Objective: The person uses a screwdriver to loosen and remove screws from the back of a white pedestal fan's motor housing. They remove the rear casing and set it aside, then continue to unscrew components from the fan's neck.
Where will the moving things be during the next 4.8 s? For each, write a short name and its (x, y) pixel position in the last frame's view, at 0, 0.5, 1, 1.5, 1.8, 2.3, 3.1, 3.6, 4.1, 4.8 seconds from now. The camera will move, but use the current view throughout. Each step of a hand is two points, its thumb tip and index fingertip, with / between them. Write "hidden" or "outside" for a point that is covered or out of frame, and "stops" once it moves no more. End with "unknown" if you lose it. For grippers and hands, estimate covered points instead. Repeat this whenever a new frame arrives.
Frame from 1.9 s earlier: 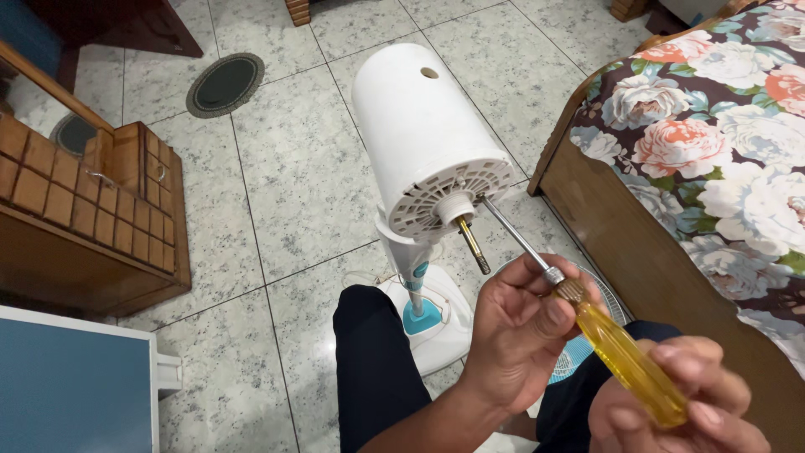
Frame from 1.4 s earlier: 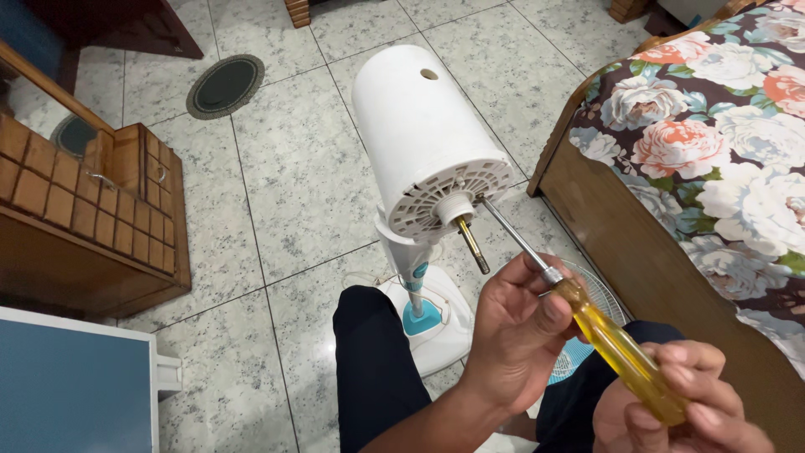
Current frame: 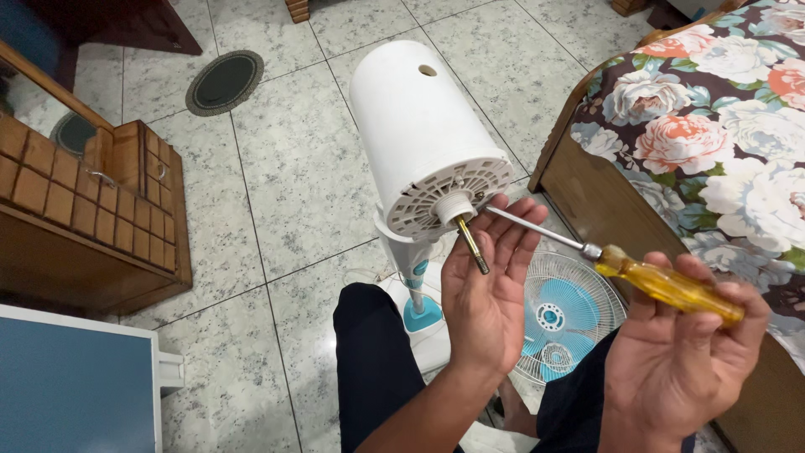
yellow-handled screwdriver: (611, 262) (605, 231) (584, 193) (612, 217) (590, 274) (584, 281) (565, 297) (581, 293) (620, 298) (691, 322)
left hand: (478, 232)/(505, 198) (479, 208)/(513, 201) (477, 208)/(509, 211) (481, 217)/(511, 200) (499, 220)/(510, 203) (500, 219)/(515, 203) (500, 230)/(520, 219) (476, 215)/(513, 200) (469, 213)/(513, 203) (517, 287)/(533, 288)
right hand: (707, 322)/(711, 306) (701, 268)/(692, 255) (673, 194)/(651, 183) (718, 242)/(701, 227) (675, 347)/(690, 325) (656, 366)/(676, 346) (614, 404)/(670, 378) (661, 383)/(712, 362) (730, 383)/(772, 364) outside/(794, 389)

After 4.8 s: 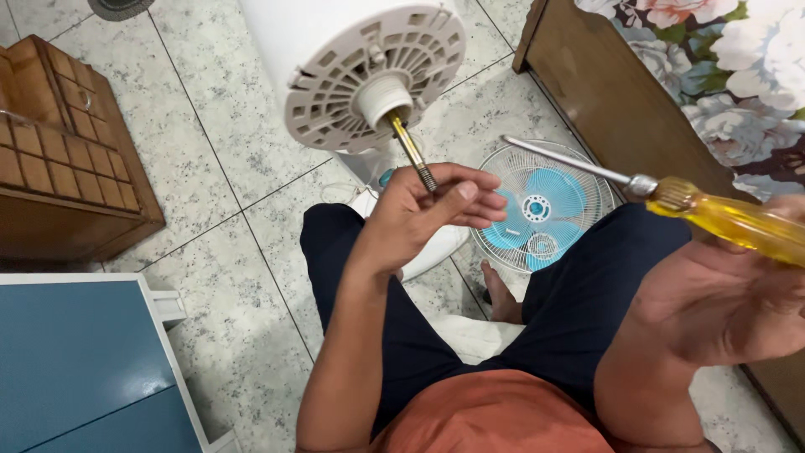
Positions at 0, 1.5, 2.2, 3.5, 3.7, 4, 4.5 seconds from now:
yellow-handled screwdriver: (673, 198) (528, 274) (457, 247) (435, 234) (440, 222) stops
white pedestal fan motor housing: (352, 44) (352, 44) (352, 44) (352, 44) outside outside outside
left hand: (471, 185)/(492, 184) (478, 276)/(525, 242) (416, 241)/(451, 220) (221, 72)/(261, 41) (283, 27)/(350, 74) (303, 34)/(350, 95) (297, 36)/(356, 94)
right hand: (794, 291)/(782, 259) (638, 363)/(630, 356) (552, 351)/(543, 342) (530, 369)/(471, 338) (533, 344)/(481, 324) (534, 333)/(484, 328) (503, 331)/(484, 338)

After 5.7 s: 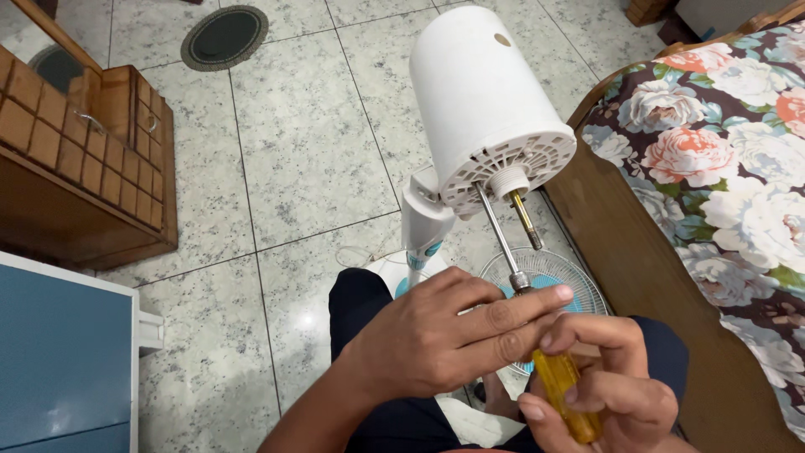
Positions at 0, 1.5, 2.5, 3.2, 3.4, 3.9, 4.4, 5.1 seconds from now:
yellow-handled screwdriver: (536, 322) (527, 306) (532, 309) (527, 304) (527, 310) (517, 320) (533, 307) (534, 312)
left hand: (510, 345)/(544, 318) (533, 349)/(558, 323) (537, 316)/(555, 305) (524, 343)/(556, 314) (539, 330)/(555, 305) (533, 330)/(556, 308) (529, 348)/(556, 314) (536, 326)/(563, 308)
right hand: (524, 392)/(580, 382) (597, 440)/(607, 408) outside/(600, 443) (585, 446)/(579, 405) (567, 447)/(585, 417) outside/(584, 434) outside/(585, 432) outside/(597, 419)

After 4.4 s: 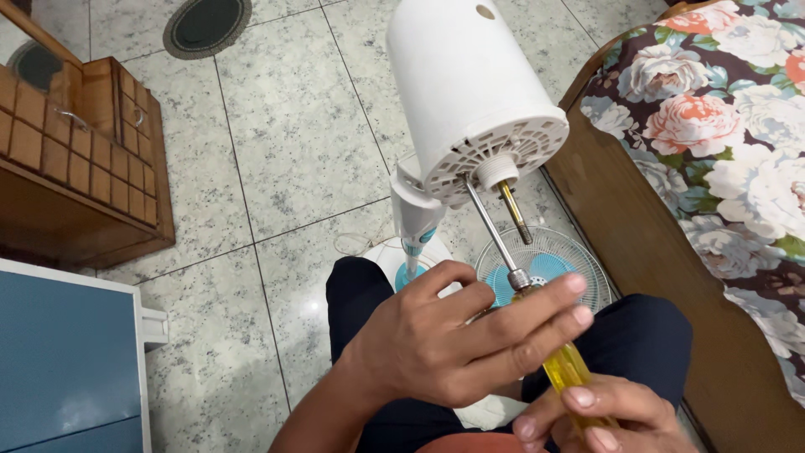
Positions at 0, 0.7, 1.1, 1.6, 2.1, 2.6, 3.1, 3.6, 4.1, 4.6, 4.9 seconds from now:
left hand: (524, 345)/(552, 309) (531, 322)/(559, 302) (534, 325)/(562, 305) (515, 326)/(551, 298) (512, 313)/(555, 303) (512, 327)/(559, 310) (524, 331)/(556, 302) (530, 325)/(545, 300) (536, 313)/(552, 292) (547, 321)/(560, 299) (520, 327)/(555, 295)
right hand: (581, 451)/(586, 427) (592, 451)/(598, 416) (561, 450)/(586, 414) (546, 419)/(578, 403) (598, 366)/(581, 333) (600, 399)/(575, 361) (587, 401)/(596, 381) (597, 400)/(575, 354) (547, 418)/(600, 396) (580, 423)/(582, 390) (583, 411)/(571, 368)

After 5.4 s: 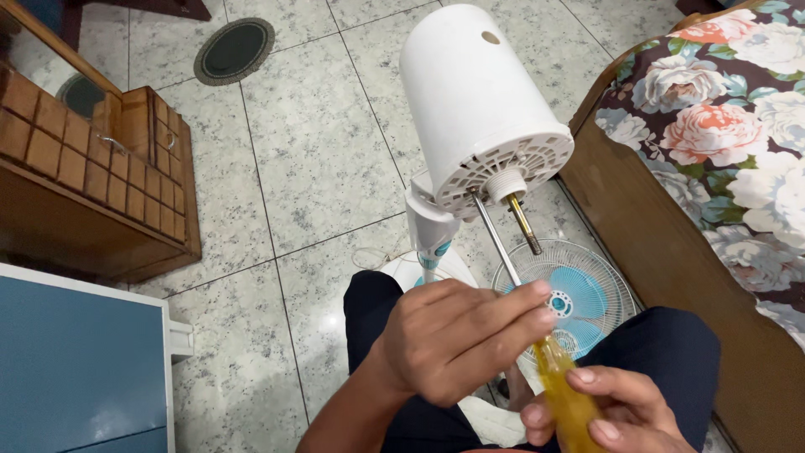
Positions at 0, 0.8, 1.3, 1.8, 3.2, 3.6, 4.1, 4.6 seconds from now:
yellow-handled screwdriver: (536, 317) (525, 323) (545, 361) (565, 330) (561, 320) (560, 314) (569, 308) (563, 308)
small metal screw: (474, 193) (471, 211) (468, 222) hidden hidden hidden hidden hidden
left hand: (533, 331)/(544, 308) (468, 203)/(471, 186) (457, 227)/(447, 217) (510, 249)/(551, 267) (509, 246)/(533, 269) (511, 239)/(528, 264) (511, 230)/(536, 257) (347, 141)/(397, 150)
right hand: (593, 423)/(579, 379) (592, 434)/(590, 409) (617, 452)/(616, 426) (630, 451)/(630, 425) (644, 450)/(637, 408) (645, 411)/(612, 309) (592, 376)/(611, 301) (597, 384)/(581, 269)

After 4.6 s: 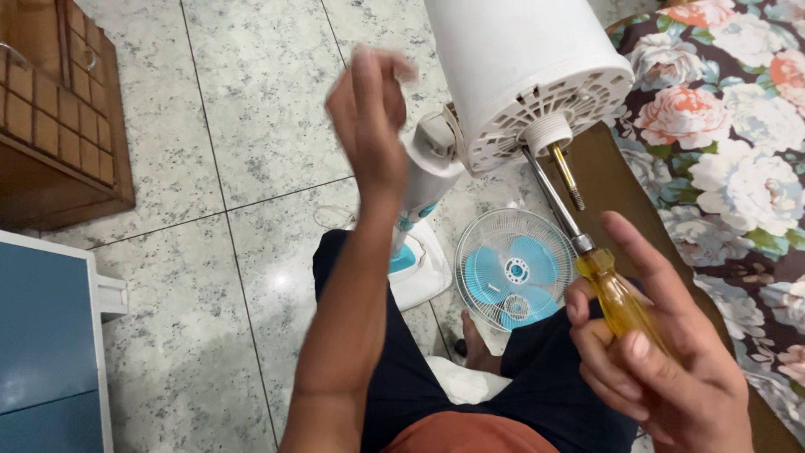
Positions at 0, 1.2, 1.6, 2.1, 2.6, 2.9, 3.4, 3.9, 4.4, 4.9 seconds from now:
yellow-handled screwdriver: (595, 263) (607, 250) (605, 227) (609, 253) (617, 245) (617, 250) (622, 244) (612, 255) (619, 256) (626, 260)
left hand: (362, 65)/(413, 85) (435, 60)/(474, 87) (435, 51)/(466, 94) (413, 77)/(431, 92) (590, 230)/(598, 235) (598, 221)/(604, 228) (587, 213)/(606, 207) (572, 201)/(599, 214) (577, 211)/(597, 221) (594, 211)/(590, 224)
right hand: (635, 338)/(611, 225) (632, 259)/(591, 204) (611, 254)/(597, 203) (642, 283)/(638, 194) (614, 281)/(641, 229) (612, 300)/(662, 239) (645, 289)/(663, 253) (666, 291)/(682, 236) (613, 313)/(674, 260) (622, 294)/(671, 269)

